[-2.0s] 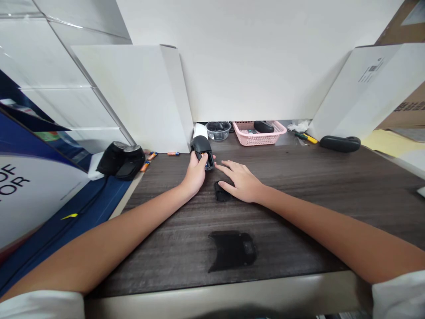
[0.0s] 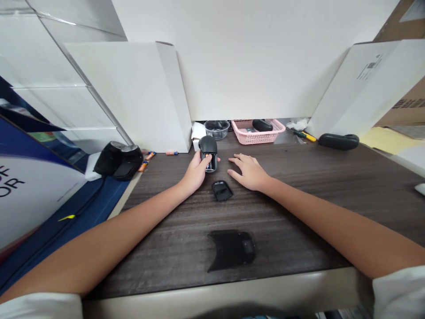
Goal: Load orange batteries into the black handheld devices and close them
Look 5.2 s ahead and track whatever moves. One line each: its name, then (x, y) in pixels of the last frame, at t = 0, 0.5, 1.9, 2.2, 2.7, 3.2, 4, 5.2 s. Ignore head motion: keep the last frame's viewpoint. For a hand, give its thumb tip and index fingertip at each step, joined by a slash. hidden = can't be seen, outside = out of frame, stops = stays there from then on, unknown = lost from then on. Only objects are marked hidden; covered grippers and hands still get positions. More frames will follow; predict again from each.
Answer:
black electric shaver: (209, 152) (209, 153) hidden hidden (206, 151) (209, 154) (230, 163) (223, 160)

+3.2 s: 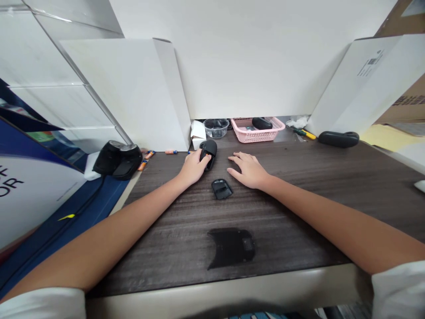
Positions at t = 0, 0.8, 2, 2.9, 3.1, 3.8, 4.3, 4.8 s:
black electric shaver: (209, 152) (229, 161) (222, 159) (219, 158) (223, 163) (218, 156) (212, 158) (213, 157)
orange AA battery: hidden (193, 153) hidden hidden hidden hidden (210, 178) (212, 177)
left hand: (210, 155)/(208, 159) (224, 172)/(227, 167) (214, 169)/(217, 157) (215, 169)/(215, 161) (220, 173)/(221, 162) (226, 170)/(227, 163) (223, 165)/(224, 169) (222, 168)/(225, 168)

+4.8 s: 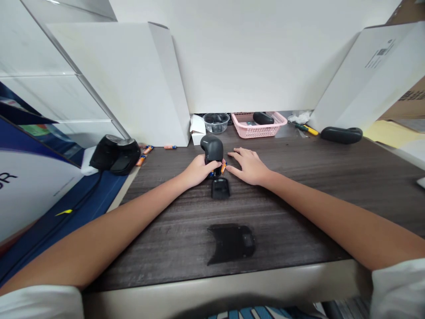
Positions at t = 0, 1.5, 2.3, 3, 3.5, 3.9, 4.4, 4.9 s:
orange AA battery: (223, 167) (223, 170) (221, 174) (216, 163) (214, 165) (213, 165) stops
orange AA battery: (211, 173) (206, 161) (213, 174) hidden hidden hidden hidden (207, 164)
left hand: (222, 163)/(225, 163) (214, 148)/(212, 149) (229, 161)/(224, 163) (222, 154)/(222, 154) (218, 150)/(223, 152) (218, 150)/(222, 153) (215, 144)/(224, 157) (212, 144)/(223, 155)
right hand: (227, 167)/(229, 154) (224, 171)/(221, 168) (222, 169)/(218, 161) (225, 167)/(222, 158) (227, 164)/(229, 133) (228, 166)/(229, 134) (227, 169)/(226, 136) (226, 167)/(224, 138)

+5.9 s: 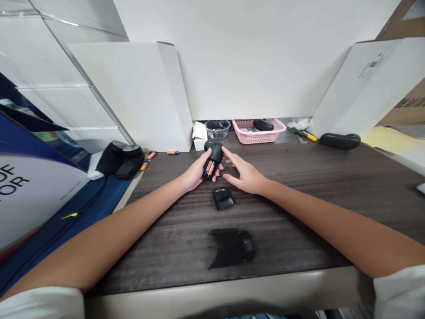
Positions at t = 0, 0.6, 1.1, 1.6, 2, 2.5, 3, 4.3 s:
black electric shaver: (212, 159) (212, 158) (213, 153) (223, 164) (226, 164) (223, 158) (220, 161) (228, 161)
left hand: (213, 147)/(225, 160) (213, 147)/(226, 161) (215, 150)/(222, 159) (231, 175)/(227, 152) (231, 174)/(231, 161) (232, 169)/(226, 161) (218, 153)/(217, 154) (222, 162)/(221, 157)
right hand: (226, 176)/(222, 147) (226, 176)/(222, 146) (226, 174)/(222, 146) (222, 179)/(220, 158) (220, 184)/(222, 171) (220, 180)/(220, 171) (224, 169)/(225, 172) (228, 180)/(224, 148)

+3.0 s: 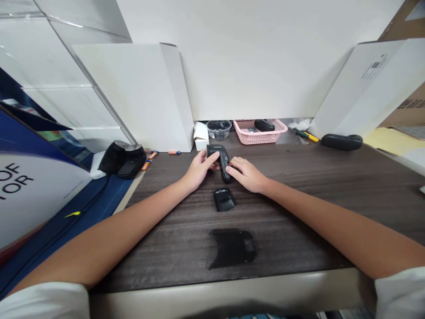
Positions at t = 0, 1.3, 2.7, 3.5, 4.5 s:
left hand: (219, 153)/(218, 154) (223, 162)/(222, 157) (213, 148)/(215, 159) (211, 148)/(213, 157) (207, 147)/(209, 161)
right hand: (225, 169)/(226, 172) (229, 180)/(225, 148) (236, 155)/(233, 166) (232, 158)/(233, 156) (227, 172)/(220, 163)

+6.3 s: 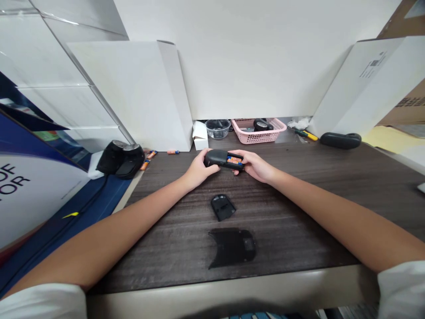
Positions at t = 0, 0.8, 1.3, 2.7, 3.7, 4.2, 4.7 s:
black electric shaver: (224, 159) (218, 156) (214, 155) (218, 159) stops
orange AA battery: (234, 164) (229, 154) (227, 154) (236, 165) stops
orange AA battery: (235, 159) (229, 152) (225, 152) (230, 158) stops
left hand: (220, 168)/(217, 154) (217, 162)/(213, 155) (215, 161)/(207, 153) (220, 166)/(212, 154) (221, 167)/(214, 157) stops
right hand: (240, 162)/(228, 155) (234, 154)/(229, 151) (231, 156)/(233, 158) (232, 167)/(239, 168) stops

